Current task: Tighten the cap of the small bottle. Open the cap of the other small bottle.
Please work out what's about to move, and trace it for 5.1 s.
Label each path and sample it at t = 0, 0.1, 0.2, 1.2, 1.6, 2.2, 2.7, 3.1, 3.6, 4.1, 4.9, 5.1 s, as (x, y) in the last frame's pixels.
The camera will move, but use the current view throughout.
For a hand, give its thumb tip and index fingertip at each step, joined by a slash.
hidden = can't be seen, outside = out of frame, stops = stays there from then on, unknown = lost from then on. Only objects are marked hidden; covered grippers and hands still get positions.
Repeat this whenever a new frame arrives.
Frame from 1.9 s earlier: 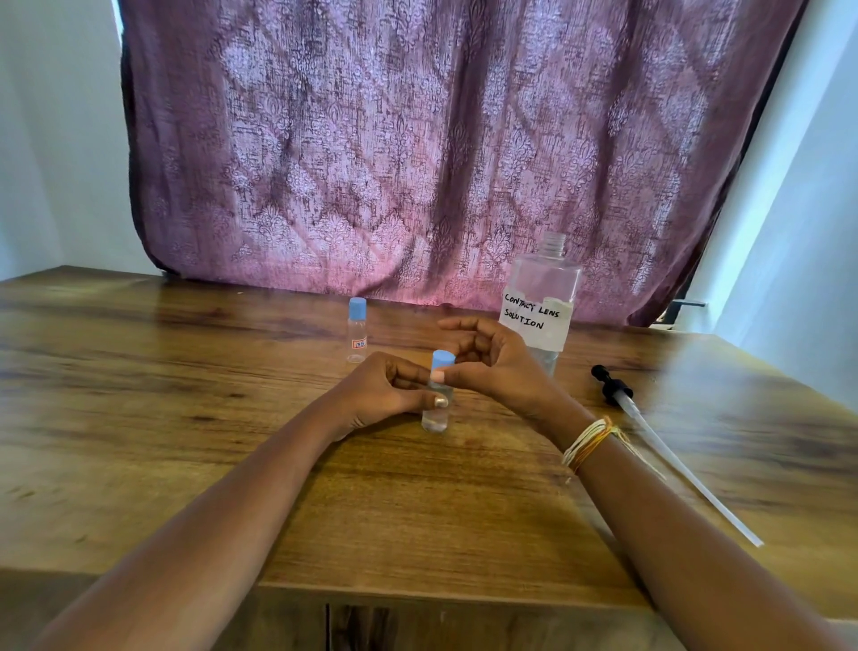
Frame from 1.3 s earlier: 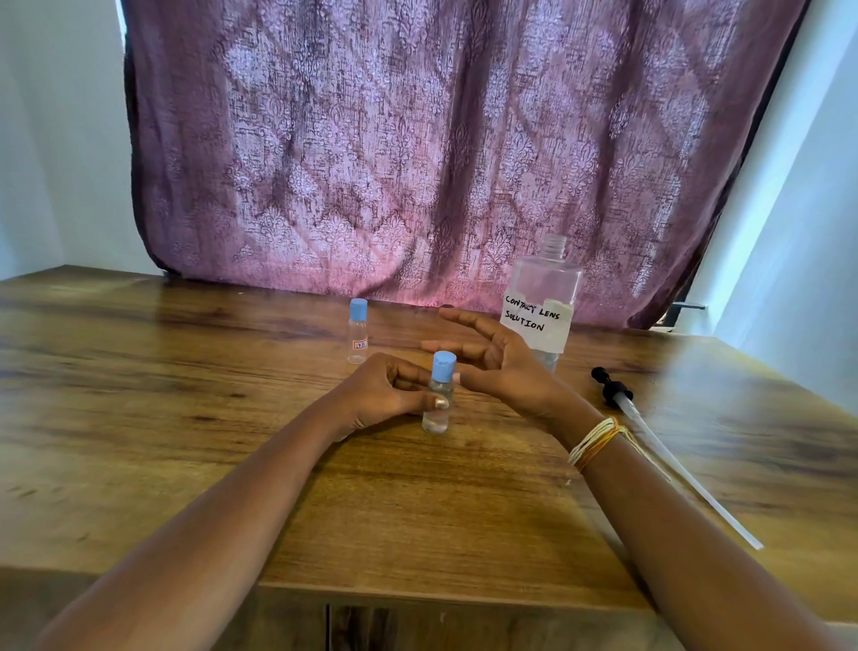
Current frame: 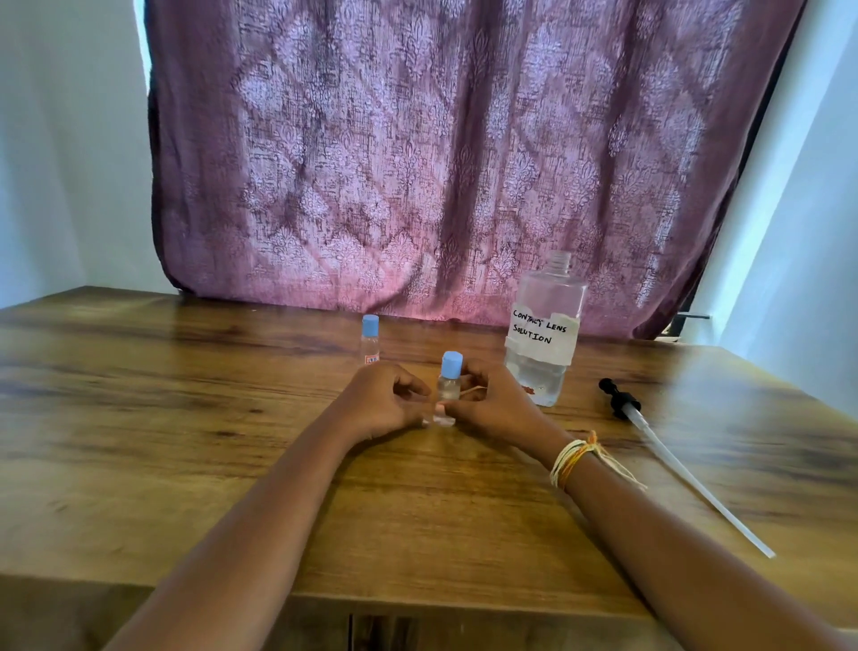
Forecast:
small clear bottle with blue cap: (448, 392) (446, 382) (440, 369) (427, 343) stops
small clear bottle: (370, 350) (370, 350) (370, 350) (368, 347) (418, 387) (433, 402) stops
small blue cap: (370, 326) (370, 326) (370, 326) (370, 325) (422, 354) (438, 365) stops
left hand: (431, 419)/(430, 397) (407, 397)/(411, 391) (393, 388)/(402, 389) (365, 374)/(347, 349) (402, 362)/(406, 351) (450, 394)/(442, 379) (451, 403)/(449, 388) (444, 403)/(445, 389) (447, 407)/(447, 390) stops
right hand: (441, 407)/(442, 381) (437, 396)/(440, 372) (432, 382)/(437, 359) (363, 352)/(372, 334) (416, 387)/(418, 370) (438, 370)/(439, 350) (425, 375)/(431, 354) (432, 373)/(421, 347) (434, 379)/(431, 341) (432, 386)/(420, 347) (435, 380)/(427, 343) (426, 381)/(425, 343)

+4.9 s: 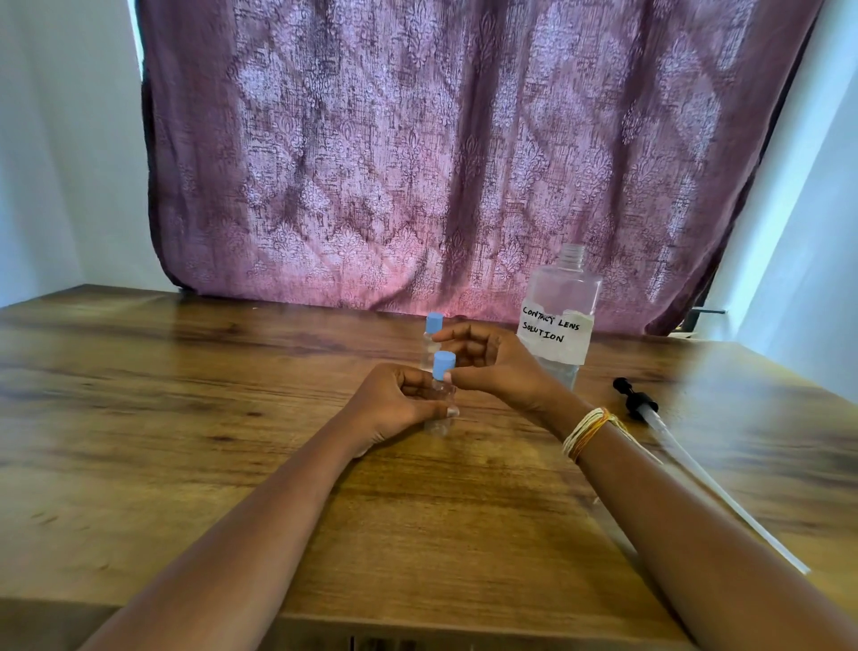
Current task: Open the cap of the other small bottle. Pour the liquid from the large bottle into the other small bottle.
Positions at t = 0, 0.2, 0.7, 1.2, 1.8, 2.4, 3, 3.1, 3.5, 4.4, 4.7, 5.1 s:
small blue cap: (444, 365) (443, 364) (443, 365) (471, 348) (479, 394) stops
large clear bottle labeled contact lens solution: (558, 322) (558, 322) (558, 322) (558, 322) (558, 322) (558, 322) (555, 336) (556, 335) (524, 326) (520, 343) stops
left hand: (455, 410)/(453, 394) (454, 412)/(454, 396) (455, 412)/(455, 394) (455, 412)/(452, 392) (455, 413)/(452, 391) (457, 414)/(453, 392) (461, 405)/(458, 386) (459, 402)/(456, 383) (460, 388)/(460, 374) (460, 387)/(465, 377) (458, 388)/(465, 376) (454, 390)/(460, 382)
right hand: (440, 380)/(432, 341) (431, 382)/(430, 342) (433, 378)/(427, 345) (463, 360)/(481, 334) (476, 392)/(472, 356) (549, 306)/(599, 280) (531, 321)/(570, 293) (528, 326)/(569, 290) (515, 363)/(525, 290) (500, 358)/(498, 313) (502, 355)/(493, 316) (501, 358)/(490, 318)

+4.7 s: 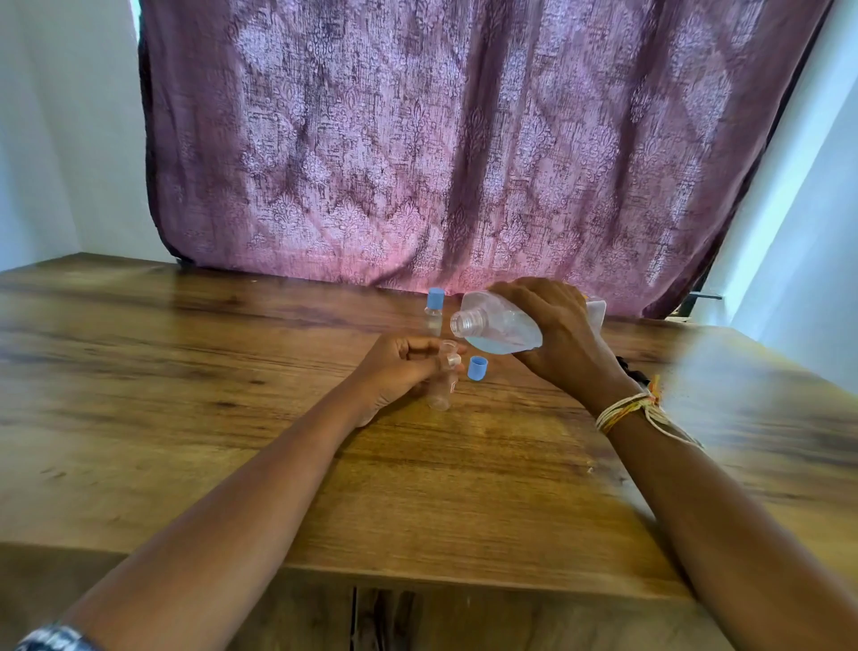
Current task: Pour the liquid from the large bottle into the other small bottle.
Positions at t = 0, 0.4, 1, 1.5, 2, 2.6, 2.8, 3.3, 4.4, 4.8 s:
large clear bottle labeled contact lens solution: (520, 322) (519, 324) (522, 321) (524, 319) (526, 318) (526, 317) (525, 317) (524, 317) (553, 316) (553, 317)
right hand: (502, 330)/(494, 292) (501, 333)/(491, 293) (501, 329)/(492, 291) (506, 329)/(494, 288) (508, 328)/(497, 288) (509, 328)/(497, 286) (507, 328)/(497, 284) (509, 332)/(496, 287) (537, 307)/(569, 271) (541, 311)/(561, 280)

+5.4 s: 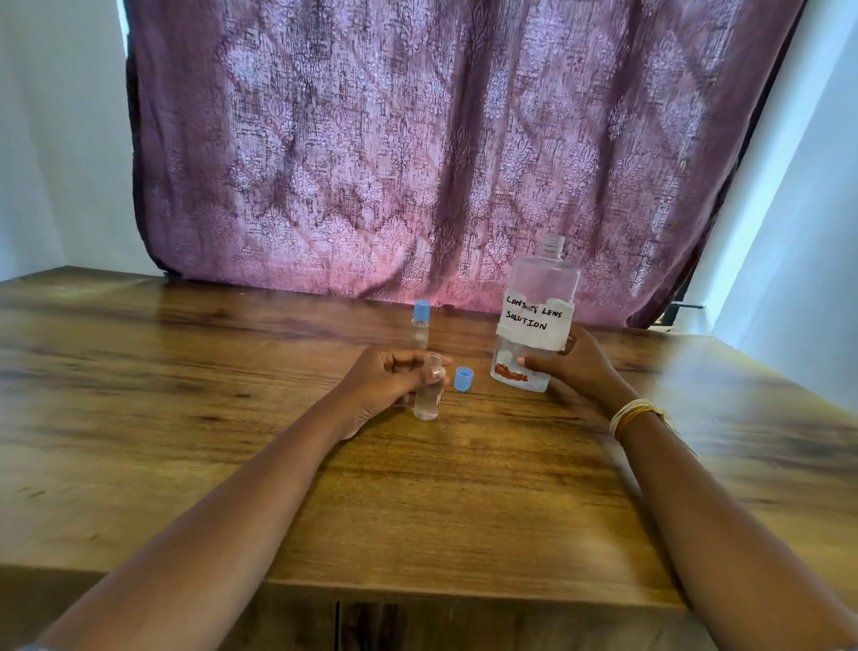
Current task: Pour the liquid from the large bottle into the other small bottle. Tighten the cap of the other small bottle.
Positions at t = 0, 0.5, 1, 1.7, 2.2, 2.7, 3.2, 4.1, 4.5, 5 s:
small clear bottle: (429, 389) (429, 389) (430, 389) (428, 390) (431, 392) (431, 392) (430, 393) (430, 393) (429, 393) (410, 375)
small blue cap: (463, 378) (463, 378) (469, 377) (440, 345) (437, 354) (434, 354) (436, 356) (434, 358) (435, 356) (413, 340)
left hand: (443, 370)/(452, 358) (442, 368)/(449, 358) (442, 374)/(448, 362) (444, 391)/(449, 372) (442, 395)/(448, 379) (444, 395)/(447, 373) (443, 396)/(447, 379) (444, 394)/(450, 378) (441, 391)/(446, 375) (421, 374)/(409, 342)
right hand: (520, 364)/(529, 331) (497, 374)/(508, 373) (465, 382)/(454, 372) (439, 357)/(452, 339) (420, 366)/(437, 342) (461, 363)/(451, 324) (448, 364)/(435, 333) (437, 367)/(432, 327) (432, 364)/(431, 339) (412, 393)/(415, 367)

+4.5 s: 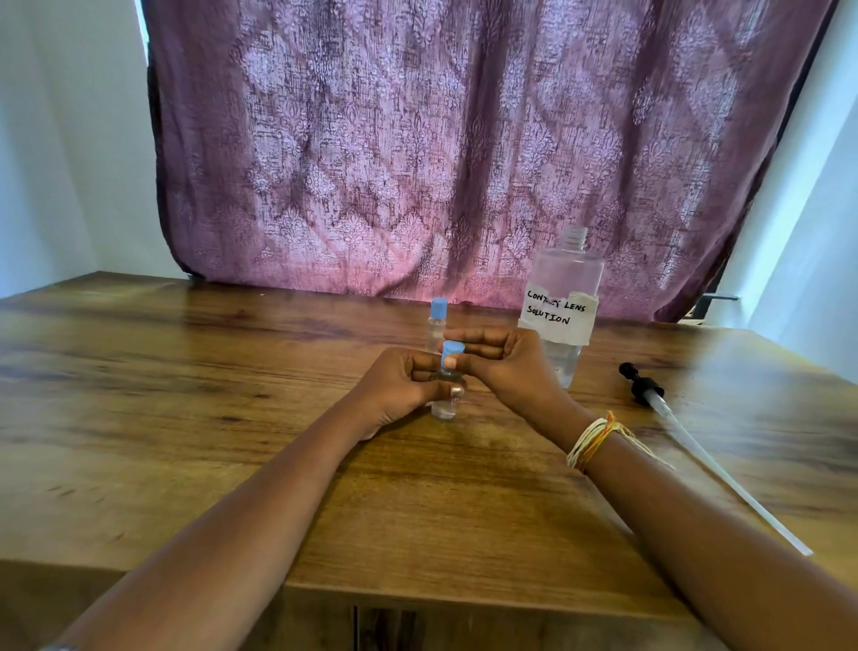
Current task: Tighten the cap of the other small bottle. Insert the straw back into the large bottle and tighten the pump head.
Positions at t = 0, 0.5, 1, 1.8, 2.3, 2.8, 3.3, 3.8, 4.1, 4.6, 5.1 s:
small clear bottle: (446, 392) (427, 374) (395, 339) (400, 348) stops
small blue cap: (452, 354) (430, 339) (399, 311) stops
large clear bottle labeled contact lens solution: (560, 309) (560, 309) (560, 309) (560, 309) (560, 309) (563, 314) (491, 347) (467, 361) stops
black pump head with straw: (674, 427) (674, 427) (674, 427) (653, 414) (642, 407) (608, 404) (567, 333) (610, 112) (606, 73) (474, 206) (478, 229)
left hand: (459, 390)/(464, 373) (439, 373)/(426, 341) (390, 365)/(391, 341) (512, 378)/(503, 357) (553, 338)/(504, 314) (577, 289)/(546, 274) (508, 309)/(497, 271) (501, 288)/(491, 262) (498, 289)/(492, 274) (510, 284)/(488, 274) (505, 286)/(490, 276)
right hand: (449, 363)/(448, 338) (429, 393)/(433, 366) (398, 354)/(407, 348) (603, 375)/(616, 389) (610, 373)/(629, 371) (584, 362)/(596, 368) (582, 280)/(584, 289) (653, 28)/(664, 46) outside/(643, 13) (464, 222)/(462, 203) (449, 219)/(458, 222)

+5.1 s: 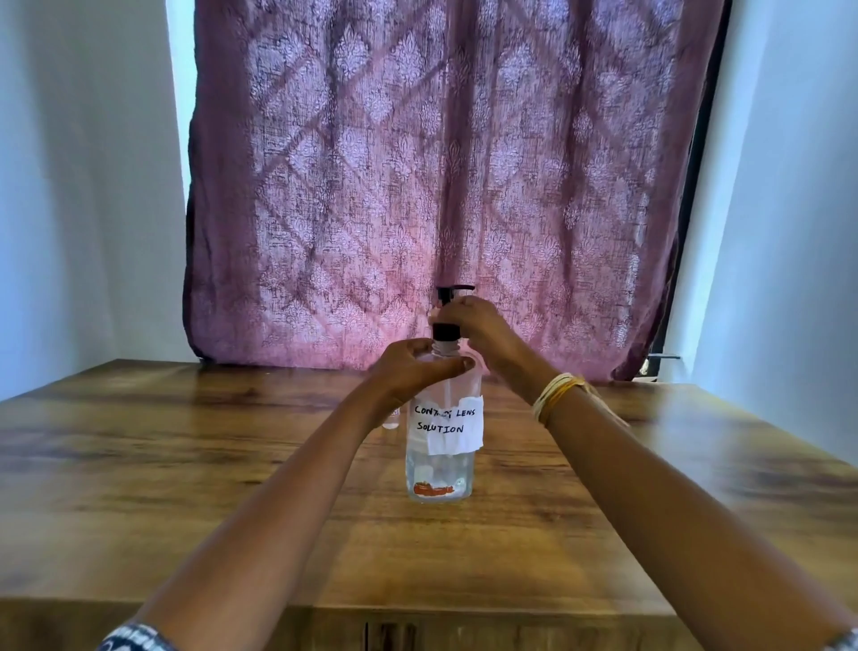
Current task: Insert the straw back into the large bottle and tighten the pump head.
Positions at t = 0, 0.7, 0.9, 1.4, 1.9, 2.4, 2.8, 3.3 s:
large clear bottle labeled contact lens solution: (444, 424) (444, 423) (444, 424) (443, 423) (443, 422) (444, 422) (443, 421) (476, 388)
black pump head with straw: (446, 325) (445, 326) (447, 325) (445, 328) (446, 327) (447, 327) (445, 330) (479, 315)
left hand: (470, 363)/(460, 355) (472, 364)/(460, 353) (470, 365)/(460, 353) (471, 365)/(460, 357) (471, 365)/(463, 357) (473, 364)/(461, 354) (425, 492)/(416, 438) (438, 454)/(430, 431)
right hand: (427, 317)/(433, 317) (439, 336)/(439, 320) (415, 329)/(442, 322) (438, 338)/(437, 318) (431, 337)/(430, 325) (433, 340)/(438, 323) (454, 467)/(463, 398) (475, 436)/(483, 394)

